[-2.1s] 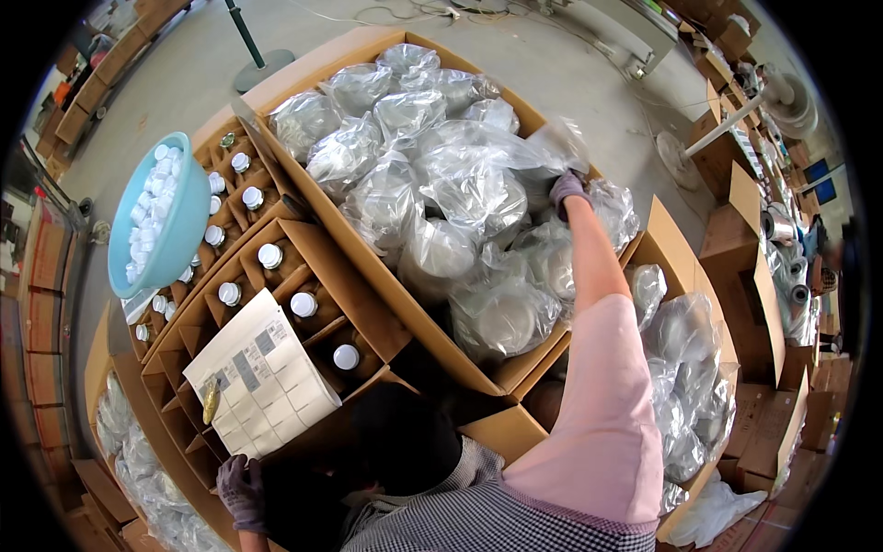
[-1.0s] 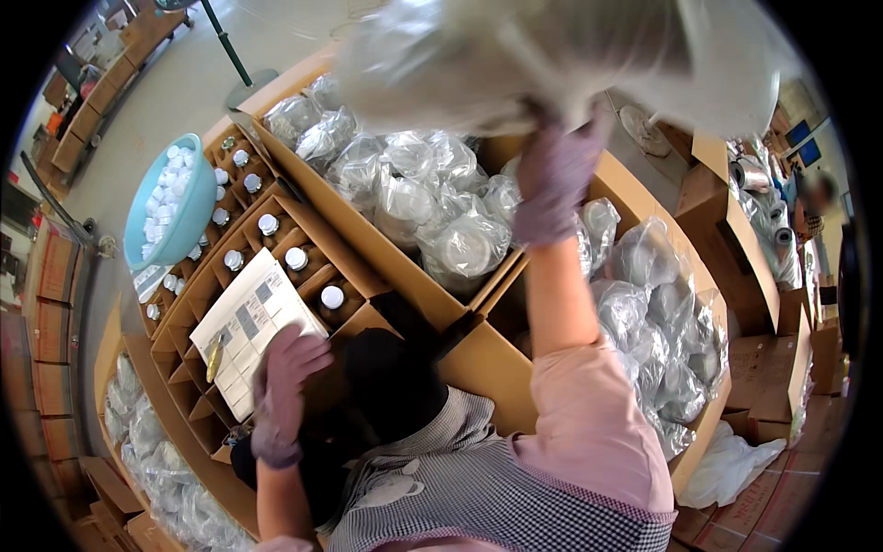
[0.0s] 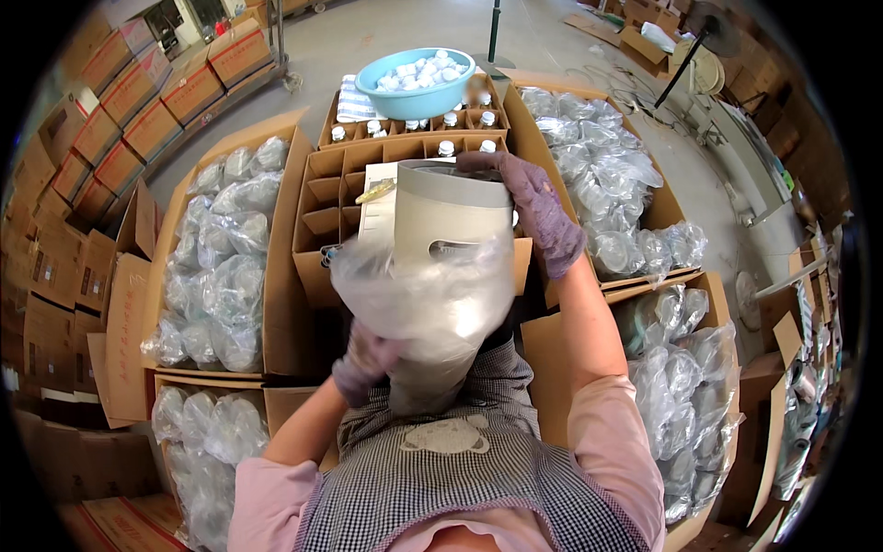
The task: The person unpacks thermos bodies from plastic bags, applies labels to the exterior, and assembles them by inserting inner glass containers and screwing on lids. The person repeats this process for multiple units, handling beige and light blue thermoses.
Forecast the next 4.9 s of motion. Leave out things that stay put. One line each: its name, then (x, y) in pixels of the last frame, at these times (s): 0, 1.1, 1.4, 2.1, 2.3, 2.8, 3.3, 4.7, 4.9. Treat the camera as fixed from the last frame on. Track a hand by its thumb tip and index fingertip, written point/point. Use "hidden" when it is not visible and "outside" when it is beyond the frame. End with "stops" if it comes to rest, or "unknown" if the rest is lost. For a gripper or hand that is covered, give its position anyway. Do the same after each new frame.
beige thermos body: (444, 276) (427, 254) (432, 261) (434, 273) (438, 269) (436, 275) (464, 282) (447, 282) (442, 283)
clear plastic bag: (425, 304) (408, 328) (419, 336) (426, 353) (429, 349) (421, 353) (443, 378) (434, 364) (433, 369)
grey screw-on thermos cap: (453, 177) (436, 172) (433, 174) (436, 182) (450, 183) (454, 179) (495, 191) (447, 190) (445, 188)
small yellow utility knife: (375, 192) hidden hidden hidden hidden hidden (390, 317) hidden hidden
small blue and white sticker: hidden hidden hidden hidden hidden hidden (437, 235) (456, 249) (458, 247)
left hand: (397, 329)/(397, 307) (377, 190)/(366, 186) (361, 204)/(364, 196) (430, 273)/(423, 255) (377, 290)/(368, 275) (331, 257)/(306, 264) (414, 324)/(405, 296) (441, 240)/(418, 248) (434, 239)/(416, 242)
right hand: (493, 156)/(461, 166) (467, 181)/(463, 173) (461, 172)/(465, 173) (465, 175)/(469, 177) (480, 168)/(483, 179) (495, 166)/(489, 183) (552, 168)/(527, 153) (479, 191)/(477, 185) (479, 191)/(476, 182)

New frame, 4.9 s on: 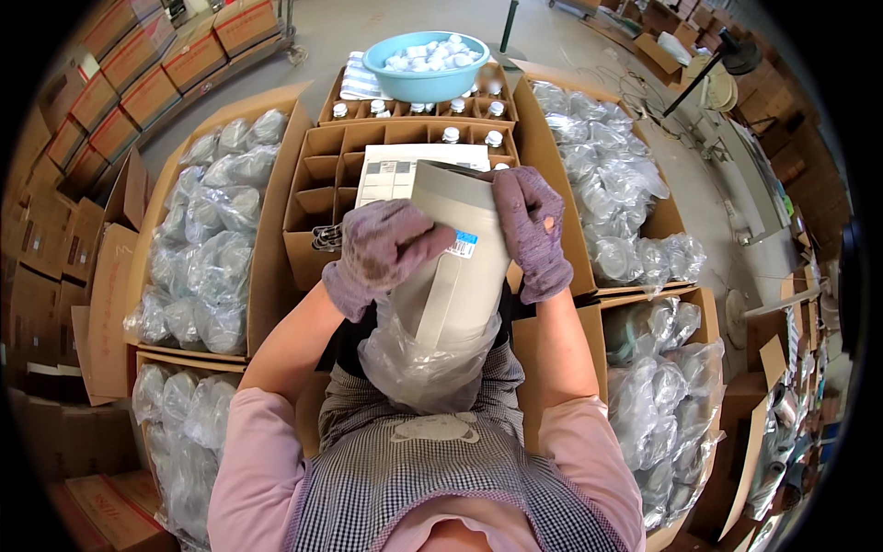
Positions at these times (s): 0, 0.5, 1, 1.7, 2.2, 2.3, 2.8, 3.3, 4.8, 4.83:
beige thermos body: (444, 280) (444, 282) (442, 281) (442, 281) (438, 282) (439, 284) (438, 279) (435, 279) (390, 219) (390, 219)
clear plastic bag: (428, 368) (427, 366) (426, 363) (427, 365) (423, 367) (424, 369) (422, 365) (422, 367) (447, 310) (447, 310)
grey screw-on thermos cap: (457, 181) (457, 181) (457, 182) (455, 181) (449, 182) (447, 183) (444, 185) (437, 182) (398, 125) (398, 125)
small blue and white sticker: (464, 244) (460, 235) (456, 238) (464, 245) (456, 246) (456, 251) (442, 273) (425, 299) hidden hidden
left hand: (440, 233)/(422, 235) (449, 243)/(435, 233) (421, 221)/(419, 213) (445, 239)/(429, 240) (438, 244)/(420, 240) (437, 247)/(422, 241) (434, 258)/(421, 243) (403, 285)/(380, 268) (409, 185)/(406, 179) (409, 186)/(406, 180)
right hand: (492, 188)/(489, 178) (492, 183)/(489, 175) (491, 186)/(487, 173) (491, 194)/(486, 176) (484, 191)/(478, 177) (484, 192)/(478, 177) (486, 185)/(472, 182) (476, 179)/(465, 180) (433, 203)/(444, 163) (432, 204)/(443, 165)

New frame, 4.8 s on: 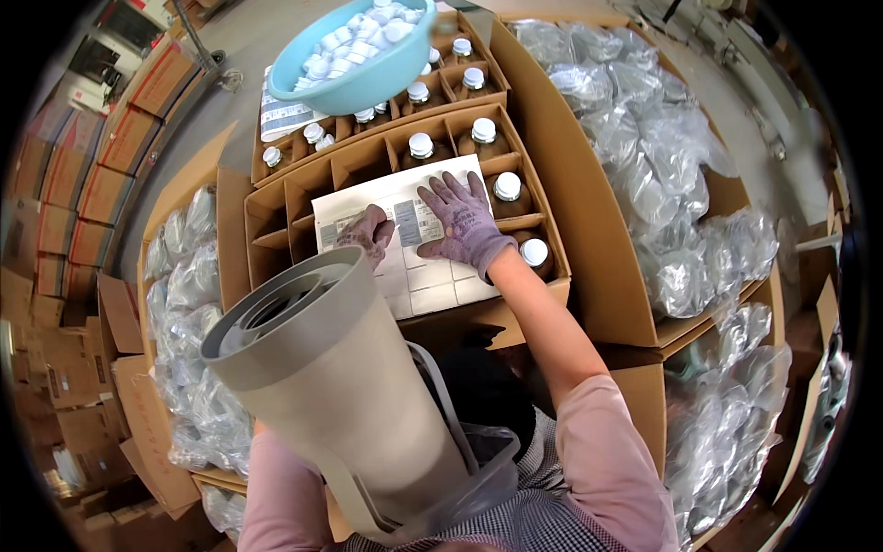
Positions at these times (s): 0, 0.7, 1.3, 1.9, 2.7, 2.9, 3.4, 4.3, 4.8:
beige thermos body: (359, 408) (359, 408) (359, 408) (359, 408) (359, 408) (359, 408) (359, 408) (396, 430) (402, 473)
clear plastic bag: (462, 490) (462, 490) (462, 490) (462, 490) (462, 490) (462, 490) (462, 490) (434, 515) (436, 541)
grey screw-on thermos cap: (287, 312) (287, 312) (287, 312) (287, 312) (287, 312) (287, 312) (287, 312) (313, 305) (332, 375)
white barcode label: (407, 222) (407, 222) (407, 222) (407, 222) (407, 222) (407, 222) (407, 216) outside outside
left hand: (390, 231)/(384, 224) (383, 229)/(384, 224) (385, 230)/(386, 224) (402, 230)/(392, 222) (401, 239)/(394, 222) (404, 237)/(396, 225) (399, 234)/(397, 223) (259, 385)/(254, 374) (336, 407)/(321, 401)
right hand: (426, 250)/(426, 188) (423, 247)/(423, 191) (423, 246)/(424, 190) (424, 245)/(425, 189) (423, 245)/(424, 191) (421, 245)/(424, 192) (420, 244)/(423, 191) (354, 281)/(343, 255) (390, 397)/(376, 313)

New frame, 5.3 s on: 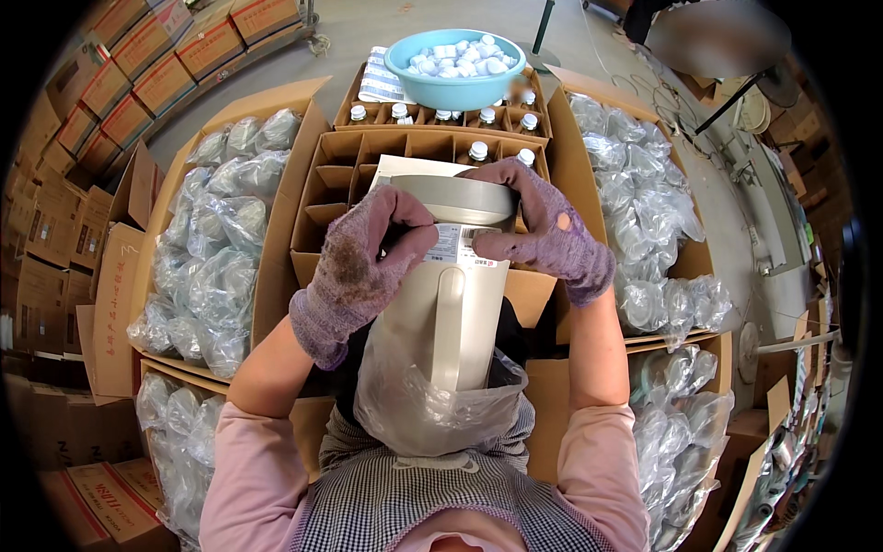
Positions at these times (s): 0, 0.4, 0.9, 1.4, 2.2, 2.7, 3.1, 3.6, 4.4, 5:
beige thermos body: (441, 315) (441, 315) (442, 324) (443, 331) (438, 363) (458, 338) (415, 278) stops
clear plastic bag: (437, 410) (439, 409) (441, 410) (438, 406) (426, 421) (433, 406) (416, 378) stops
grey screw-on thermos cap: (453, 196) (451, 198) (457, 209) (438, 208) (448, 263) (479, 239) (468, 189) (432, 142) (349, 188) (345, 184)
white label sheet: (411, 168) (411, 168) (411, 168) (411, 168) (411, 168) (411, 168) (411, 168) (411, 168) (432, 177) (431, 179)
small yellow utility knife: (456, 201) (456, 201) (456, 201) (456, 201) (456, 201) (456, 201) hidden hidden (407, 185) (409, 174)
white barcode label: (458, 244) (460, 247) (456, 256) (435, 262) hidden hidden hidden hidden hidden hidden
left hand: (427, 242)/(415, 226) (429, 242)/(417, 225) (439, 230)/(425, 170) (400, 220)/(400, 189) (394, 271)/(407, 230) (394, 256)/(427, 206) (337, 233)/(383, 127) (391, 166)/(406, 126) (295, 259)/(316, 248) (305, 197)/(342, 192)
right hand: (475, 244)/(476, 186) (477, 254)/(474, 189) (482, 269)/(462, 193) (455, 226)/(443, 191) (529, 205)/(488, 249) (533, 197)/(505, 159) (561, 182)/(552, 133) (479, 105)/(469, 91) (472, 182)/(481, 169) (484, 197)/(488, 185)

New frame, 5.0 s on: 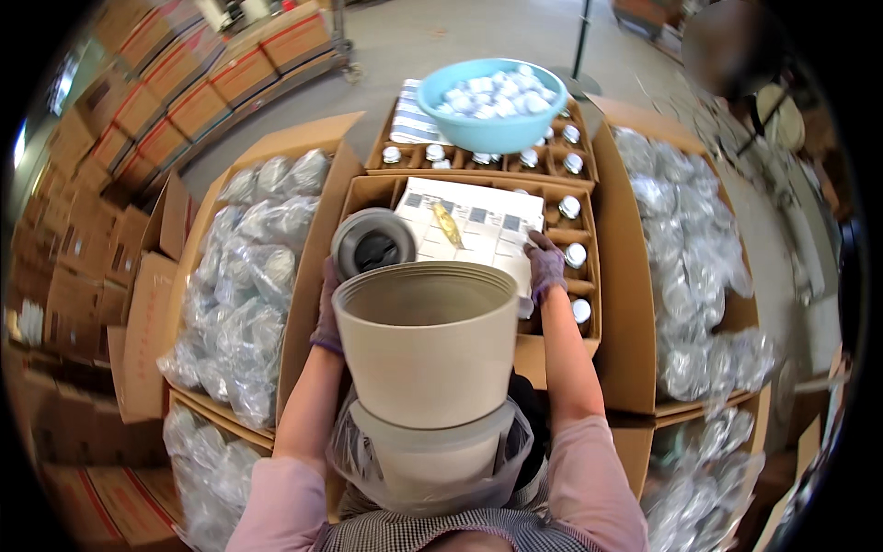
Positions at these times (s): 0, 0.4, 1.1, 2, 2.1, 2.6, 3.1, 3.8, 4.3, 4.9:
beige thermos body: (428, 386) (428, 386) (428, 386) (428, 386) (428, 386) (428, 386) (428, 386) (428, 386) (428, 386) (455, 434)
clear plastic bag: (430, 472) (430, 472) (430, 472) (430, 472) (430, 472) (430, 472) (430, 472) (430, 472) (430, 472) (438, 501)
grey screw-on thermos cap: (374, 244) (377, 240) (433, 208) (499, 228) (486, 226) (488, 230) (441, 212) (493, 296) (525, 149) (420, 260)
white label sheet: (469, 228) (460, 219) (391, 218) stops
small yellow utility knife: (446, 224) (441, 224) hidden (409, 217) stops
silvered glass thermos liner: (527, 318) (527, 318) (527, 318) (527, 318) (527, 318) (527, 318) (527, 318) (503, 231) (420, 133) (476, 332)
left hand: (332, 258)/(372, 251) (343, 257)/(374, 249) (421, 242)/(432, 227) (489, 275)/(505, 240) (487, 281)/(500, 245) (489, 290)/(497, 249) (459, 265)/(460, 239) (419, 229)/(451, 246) (398, 170)/(460, 190) (410, 341)/(437, 271)
right hand: (525, 248)/(529, 234) (504, 245)/(510, 229) (441, 217)/(466, 183) (508, 228)/(497, 199) (489, 235)/(500, 196) (496, 229)/(498, 213) (507, 275)/(513, 255) (495, 215)/(493, 166) (422, 254)/(353, 176) (504, 338)/(489, 268)

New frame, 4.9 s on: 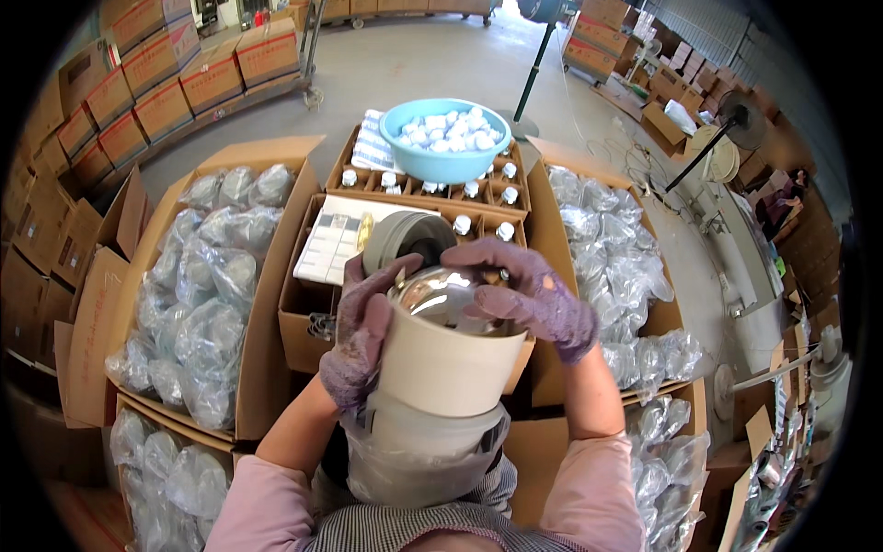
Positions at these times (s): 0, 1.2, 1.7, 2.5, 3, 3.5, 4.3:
beige thermos body: (435, 389) (461, 441) (447, 452) (450, 429) stops
clear plastic bag: (421, 462) (433, 494) (426, 496) (432, 488) stops
grey screw-on thermos cap: (408, 243) (436, 307) (424, 305) (384, 210) (425, 238) (415, 246) (462, 328)
silvered glass thermos liner: (448, 301) (477, 381) (474, 374) (469, 361) (469, 361) (449, 365) hidden
left hand: (400, 304)/(412, 260) (446, 395)/(441, 344) (421, 361)/(431, 338) (368, 261)/(339, 183) (373, 252)/(371, 217) (359, 241)/(364, 230) (430, 338)/(450, 308)
right hand: (471, 304)/(456, 255) (487, 413)/(465, 353) (448, 387)/(454, 363) (483, 301)/(470, 277) (526, 244)/(496, 251) (451, 357)/(440, 330) (533, 277)/(466, 281)

